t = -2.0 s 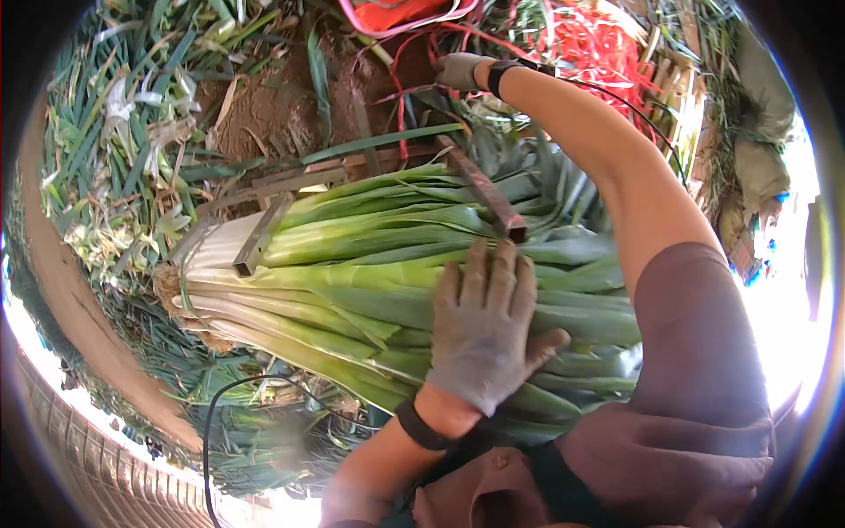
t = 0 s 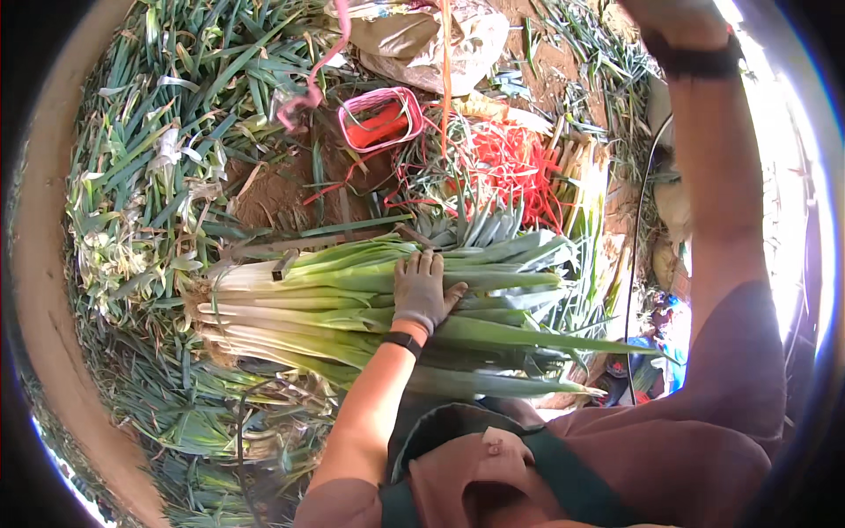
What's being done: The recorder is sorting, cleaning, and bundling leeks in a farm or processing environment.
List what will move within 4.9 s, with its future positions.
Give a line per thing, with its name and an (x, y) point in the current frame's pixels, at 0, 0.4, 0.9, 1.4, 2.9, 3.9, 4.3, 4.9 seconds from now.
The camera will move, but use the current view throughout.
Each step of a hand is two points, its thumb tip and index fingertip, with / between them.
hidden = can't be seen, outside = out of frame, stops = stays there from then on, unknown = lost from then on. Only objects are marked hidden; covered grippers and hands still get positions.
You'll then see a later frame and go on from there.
red plastic tying strip: hidden (318, 27) (301, 124) (307, 146) hidden (413, 225) (393, 243) (376, 220)
left hand: (462, 282)/(438, 252) (463, 275)/(440, 245) (470, 278)/(443, 249) (447, 318)/(424, 270) (386, 381)/(394, 377) (404, 402)/(416, 403) (412, 417)/(433, 425) (384, 234)/(397, 256)

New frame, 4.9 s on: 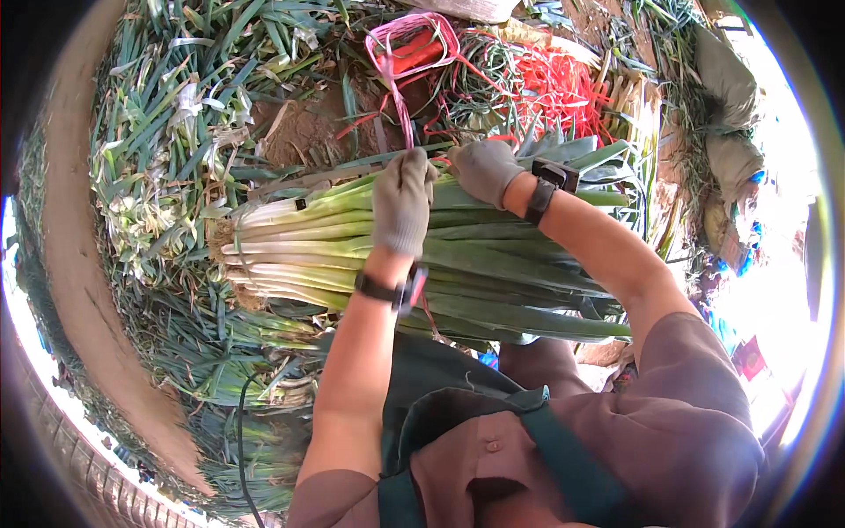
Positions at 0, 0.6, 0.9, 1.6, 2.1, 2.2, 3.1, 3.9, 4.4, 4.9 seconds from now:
red plastic tying strip: (408, 136) (406, 171) (399, 201) (407, 190) (402, 182) (420, 205) (425, 191) (429, 197) (415, 195) (435, 181)
bundle of leeks: (416, 244) (416, 244) (416, 244) (416, 244) (416, 244) (416, 244) (434, 249) (431, 255) (425, 251) (428, 235)
left hand: (415, 145)/(431, 172) (431, 155)/(429, 170) (415, 167)/(420, 178) (408, 168)/(396, 176) (379, 158)/(407, 190) (373, 179)/(401, 212) (406, 176)/(423, 196) (406, 180)/(424, 203) (388, 169)/(407, 189) (410, 158)/(421, 178)
right hand: (454, 169)/(463, 165) (424, 143)/(397, 129) (449, 185)/(451, 175) (429, 152)/(430, 146) (409, 147)/(414, 151) (413, 152)/(420, 152) (489, 220)/(498, 180) (493, 239)/(499, 188) (485, 240)/(495, 191) (485, 241)/(493, 190)

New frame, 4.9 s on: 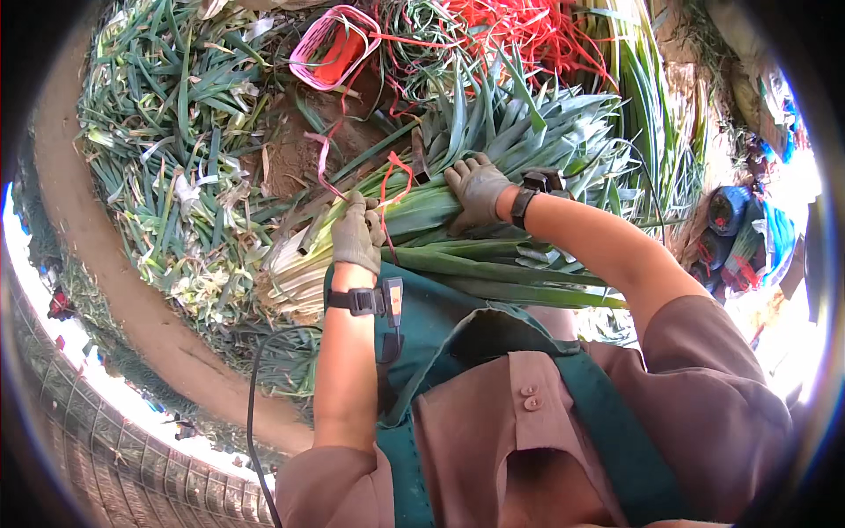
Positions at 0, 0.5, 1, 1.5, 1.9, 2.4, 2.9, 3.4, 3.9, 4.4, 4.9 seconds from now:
red plastic tying strip: (383, 198) (360, 187) (398, 219) (384, 228) (389, 241) (389, 236) (341, 200) (366, 167) (380, 198) (380, 213) (375, 208)
left hand: (352, 190)/(369, 202) (361, 200)/(361, 191) (409, 242)/(403, 264) (407, 248)/(399, 266) (417, 256)/(400, 264) (408, 261)/(393, 273) (324, 206)/(318, 203) (386, 201)/(385, 192) (374, 195)/(381, 195) (389, 197)/(389, 194) (370, 200)/(377, 199)
right hand: (455, 228)/(451, 170) (370, 183)/(371, 185) (345, 139)/(357, 153) (366, 210)/(370, 209) (352, 156)/(362, 177) (359, 132)/(371, 155) (354, 206)/(370, 205) (361, 174)/(375, 184) (363, 156)/(371, 164) (337, 212)/(343, 193) (401, 233)/(416, 223)

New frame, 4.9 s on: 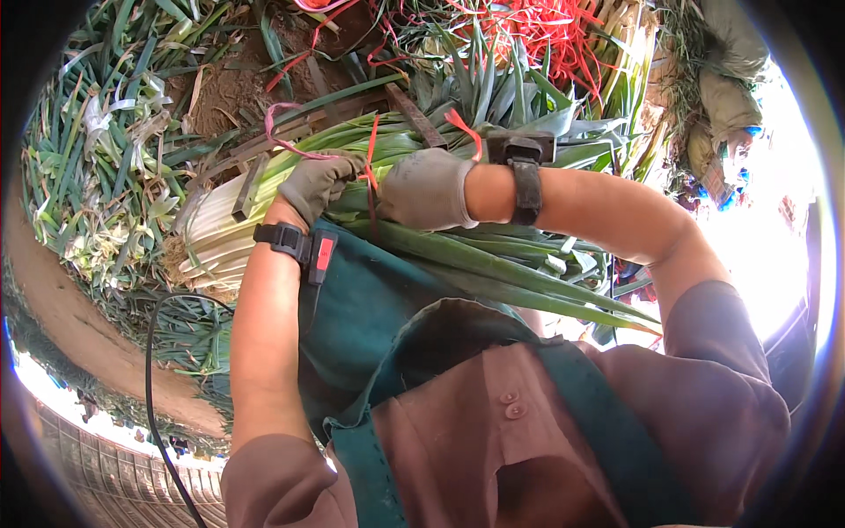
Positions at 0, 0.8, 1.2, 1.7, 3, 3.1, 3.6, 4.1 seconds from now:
left hand: (354, 160)/(362, 161) (355, 147)/(349, 132) (359, 177)/(347, 168) (291, 184)/(295, 222) (488, 192)/(477, 149) (495, 193)/(481, 150) (512, 236)/(497, 195) (314, 270)/(325, 263)
right hand: (398, 213)/(414, 202) (364, 148)/(359, 147) (352, 142)/(346, 133) (409, 147)/(421, 128) (474, 171)/(469, 127) (474, 169)/(467, 126) (498, 96)/(486, 77) (253, 158)/(259, 146)

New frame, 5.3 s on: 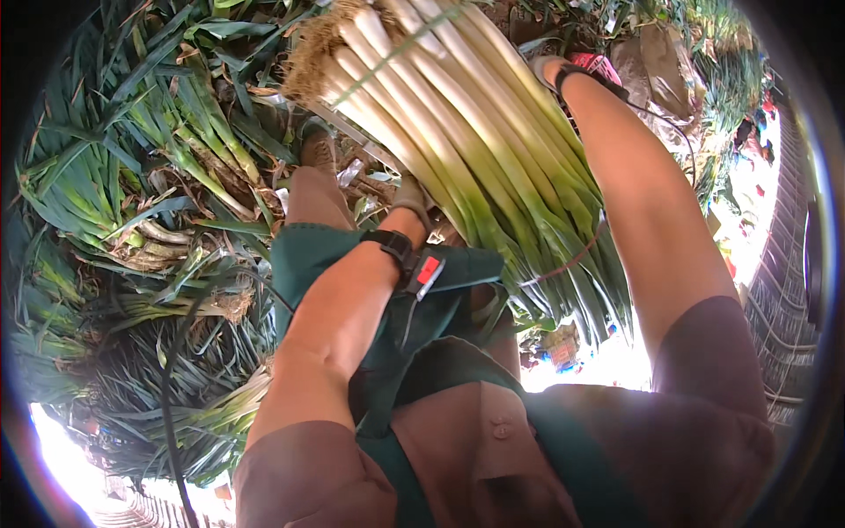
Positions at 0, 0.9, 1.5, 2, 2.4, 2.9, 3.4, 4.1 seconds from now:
bundle of leeks: (482, 145) (469, 189) stops
left hand: (409, 157)/(433, 166) (346, 199)/(372, 200) (597, 256)/(607, 224) (556, 231)/(575, 203) (560, 231)/(578, 205) (570, 249)/(567, 221) (540, 247)/(558, 216) (555, 281)/(571, 242)
right hand: (539, 79)/(534, 68) (604, 131)/(599, 105) (567, 215)/(558, 204) (567, 202)/(550, 190) (569, 231)/(550, 224) (551, 229)/(543, 213) (567, 219)/(562, 206) (525, 144)/(524, 140)

